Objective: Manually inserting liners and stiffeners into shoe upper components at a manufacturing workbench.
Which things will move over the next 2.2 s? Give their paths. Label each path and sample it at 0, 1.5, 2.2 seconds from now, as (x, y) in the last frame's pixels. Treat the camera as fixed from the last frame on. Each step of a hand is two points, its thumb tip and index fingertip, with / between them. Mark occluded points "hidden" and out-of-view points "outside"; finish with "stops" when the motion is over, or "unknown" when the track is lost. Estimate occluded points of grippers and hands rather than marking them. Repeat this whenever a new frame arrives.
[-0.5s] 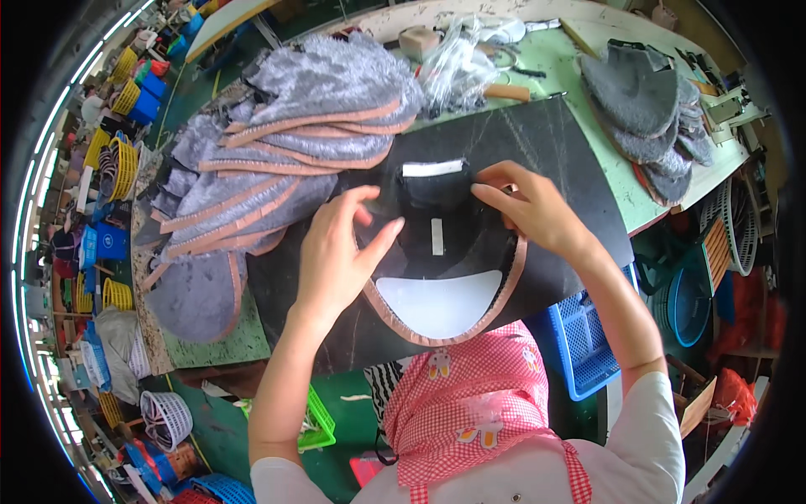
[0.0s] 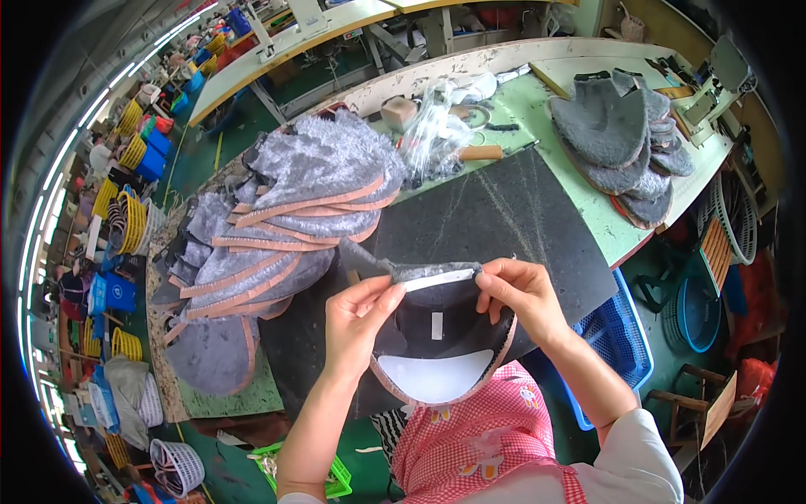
black shoe upper with grey fleece lining and pink trim: (438, 331) (461, 357) (463, 365)
left hand: (398, 293)/(397, 276) (429, 353)/(448, 312) (442, 342)/(446, 321)
right hand: (479, 275)/(473, 281) (482, 314)/(476, 300) (471, 337)/(469, 324)

